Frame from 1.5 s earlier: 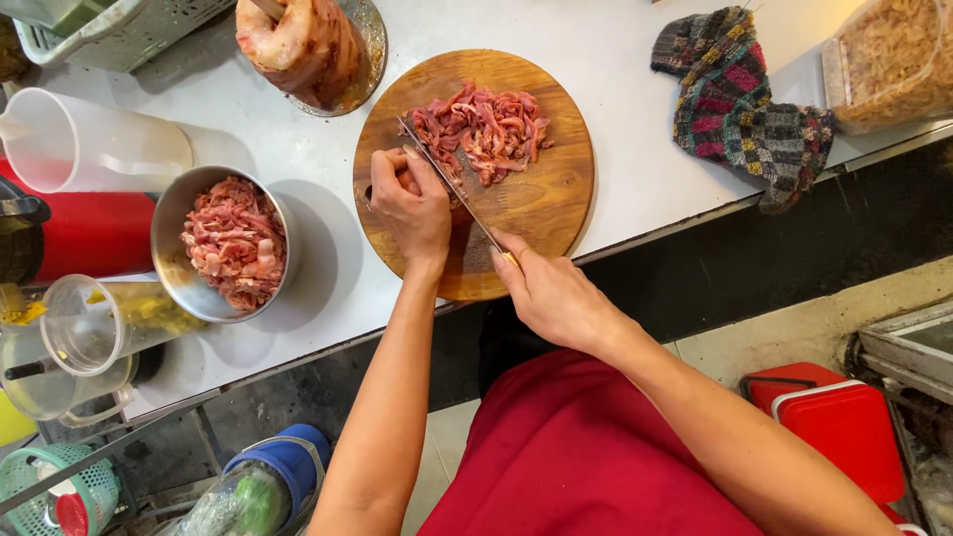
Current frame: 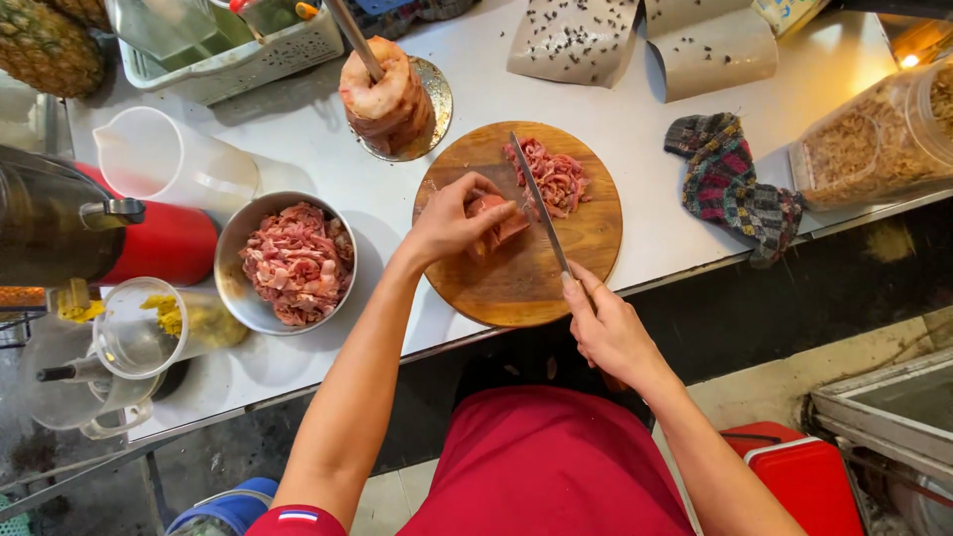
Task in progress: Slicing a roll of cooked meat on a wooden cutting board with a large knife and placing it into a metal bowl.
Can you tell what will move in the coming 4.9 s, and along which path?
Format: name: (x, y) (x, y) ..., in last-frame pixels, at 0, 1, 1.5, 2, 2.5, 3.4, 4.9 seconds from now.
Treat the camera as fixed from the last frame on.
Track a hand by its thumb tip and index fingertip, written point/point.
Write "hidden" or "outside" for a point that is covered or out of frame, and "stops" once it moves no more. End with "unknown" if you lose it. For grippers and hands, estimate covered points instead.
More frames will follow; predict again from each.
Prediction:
large knife with wooden handle: (542, 211) (511, 218) (514, 218) (536, 247) (533, 226) (505, 211) (520, 242)
right hand: (566, 283)/(566, 266) (555, 292)/(556, 263) (559, 288)/(556, 262) (580, 319)/(571, 293) (576, 296)/(572, 272) (543, 277)/(542, 254) (560, 324)/(560, 294)

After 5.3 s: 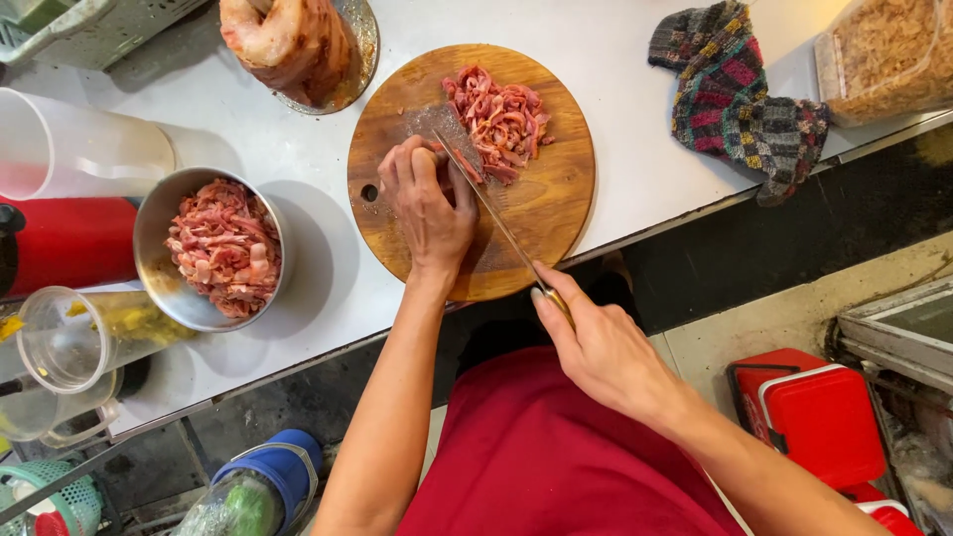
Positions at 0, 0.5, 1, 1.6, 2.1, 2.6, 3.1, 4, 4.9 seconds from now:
large knife with wooden handle: (491, 210) (481, 194) (475, 183) (478, 205) (484, 206) (462, 171) (487, 205) (445, 160) (478, 198)
chunk of rolled meat: (442, 171) (441, 172) (445, 181) (432, 181) (433, 175) (439, 180) stops
right hand: (541, 296)/(538, 252) (532, 278)/(529, 242) (525, 266)/(525, 234) (528, 300)/(531, 259) (532, 289)/(531, 251) (514, 252)/(514, 220) (536, 286)/(535, 251) (502, 257)/(504, 218) (526, 283)/(526, 250)

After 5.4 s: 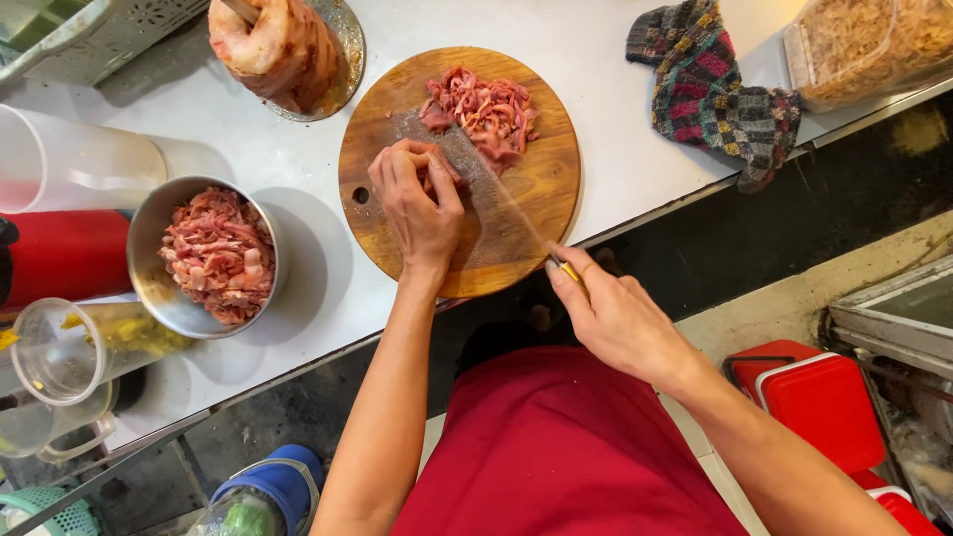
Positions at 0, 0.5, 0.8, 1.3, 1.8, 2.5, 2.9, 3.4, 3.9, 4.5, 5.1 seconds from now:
large knife with wooden handle: (503, 201) (468, 203) (460, 187) (487, 211) (510, 190) (511, 148) (555, 145) (612, 101) (560, 91) (551, 82) (524, 85)
left hand: (436, 163)/(428, 164) (436, 160)/(422, 157) (440, 162)/(425, 158) (439, 159)/(428, 163) (437, 159)/(428, 165) (571, 234)/(565, 169) (545, 177)/(534, 111) (476, 92)/(465, 40) (535, 143)/(497, 74) (338, 105)/(441, 69) (354, 111)/(417, 51)
right hand: (553, 275)/(551, 245) (521, 290)/(520, 250) (513, 272)/(513, 234) (525, 281)/(524, 252) (561, 275)/(559, 248) (578, 225)/(600, 125) (605, 205)/(638, 103) (676, 190)/(656, 167) (613, 146)/(586, 174) (610, 158)/(575, 152) (596, 168)/(578, 131)

